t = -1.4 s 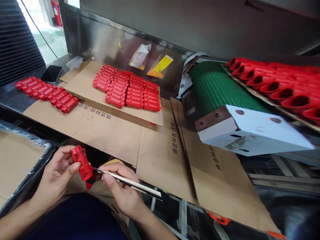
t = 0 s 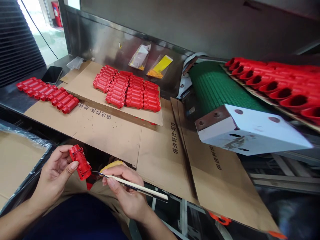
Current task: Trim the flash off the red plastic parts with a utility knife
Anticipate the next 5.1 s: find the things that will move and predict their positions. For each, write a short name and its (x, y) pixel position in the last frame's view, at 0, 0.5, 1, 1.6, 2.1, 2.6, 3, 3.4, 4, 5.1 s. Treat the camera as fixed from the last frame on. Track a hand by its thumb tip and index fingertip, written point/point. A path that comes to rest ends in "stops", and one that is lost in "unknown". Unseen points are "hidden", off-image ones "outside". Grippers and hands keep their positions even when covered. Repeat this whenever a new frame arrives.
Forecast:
red plastic part: (81, 162) (81, 162) (84, 165) (86, 168) (86, 168) (86, 169) (87, 169) (87, 168) (86, 178) (80, 160)
cream utility knife: (132, 185) (127, 201) (123, 206) (113, 205) (110, 205) (113, 205) (113, 205) (107, 209) (127, 169) (125, 187)
left hand: (77, 161)/(76, 149) (76, 162)/(74, 149) (80, 167)/(78, 157) (85, 171)/(82, 166) (85, 171)/(83, 166) (84, 171)/(83, 166) (85, 171)/(84, 167) (88, 169)/(86, 164) (80, 164)/(94, 160) (78, 163)/(81, 150)
right hand: (107, 177)/(102, 175) (102, 184)/(98, 177) (98, 189)/(94, 180) (98, 184)/(94, 173) (100, 184)/(94, 174) (100, 185)/(94, 175) (100, 185)/(94, 175) (97, 182)/(92, 176) (101, 165)/(101, 170) (107, 173)/(105, 171)

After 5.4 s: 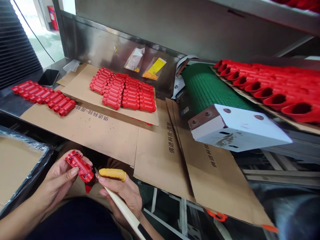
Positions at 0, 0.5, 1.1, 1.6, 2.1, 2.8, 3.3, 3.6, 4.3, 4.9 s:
red plastic part: (80, 166) (79, 167) (79, 168) (78, 168) (81, 165) (79, 167) (82, 165) (81, 164) (82, 164) (87, 175)
cream utility knife: (122, 209) (119, 208) (119, 208) (118, 208) (113, 212) (111, 179) (117, 209) (112, 211) (104, 216) (118, 198)
left hand: (77, 165)/(82, 155) (80, 168)/(81, 157) (77, 169)/(79, 157) (76, 170)/(78, 157) (80, 164)/(80, 150) (81, 171)/(76, 151) (78, 162)/(82, 146) (78, 162)/(82, 147) (81, 162)/(85, 149) (84, 170)/(83, 158)
right hand: (103, 191)/(100, 180) (97, 187)/(95, 176) (98, 188)/(96, 178) (100, 190)/(98, 181) (101, 187)/(94, 180) (107, 194)/(102, 192) (93, 194)/(89, 184) (90, 195)/(84, 186) (87, 195)/(81, 193) (97, 178)/(95, 169)

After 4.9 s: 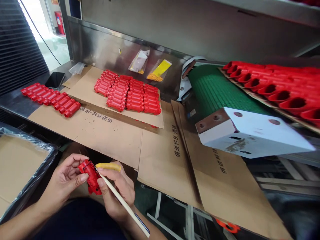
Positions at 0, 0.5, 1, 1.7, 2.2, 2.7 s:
red plastic part: (91, 177) (91, 178) (89, 177) (92, 178) (88, 176) (84, 173)
cream utility knife: (123, 203) (123, 203) (125, 208) (127, 205) (112, 198) (100, 192)

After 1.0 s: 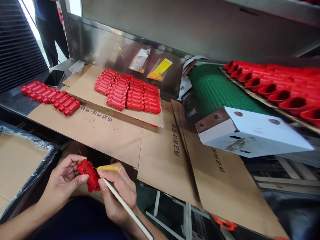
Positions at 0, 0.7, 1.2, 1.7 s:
red plastic part: (90, 175) (92, 176) (88, 174) (84, 172)
cream utility knife: (125, 206) (127, 203) (112, 196) (100, 190)

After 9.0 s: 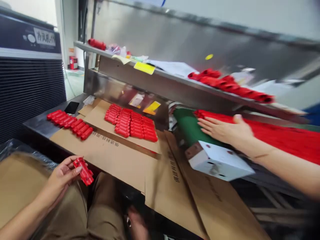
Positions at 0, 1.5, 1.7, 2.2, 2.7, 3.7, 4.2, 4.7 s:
red plastic part: (83, 171) (98, 201) (97, 201) (94, 198) (97, 203) (89, 197) stops
cream utility knife: hidden (129, 220) (128, 220) (128, 223) (133, 209) (133, 212) (125, 211) (119, 193)
left hand: (84, 165)/(83, 158) (97, 199)/(93, 189) (97, 198)/(92, 189) (92, 194)/(87, 184) (98, 195)/(94, 185) (87, 194)/(86, 179) (90, 190)/(87, 181) (89, 186)/(90, 180)

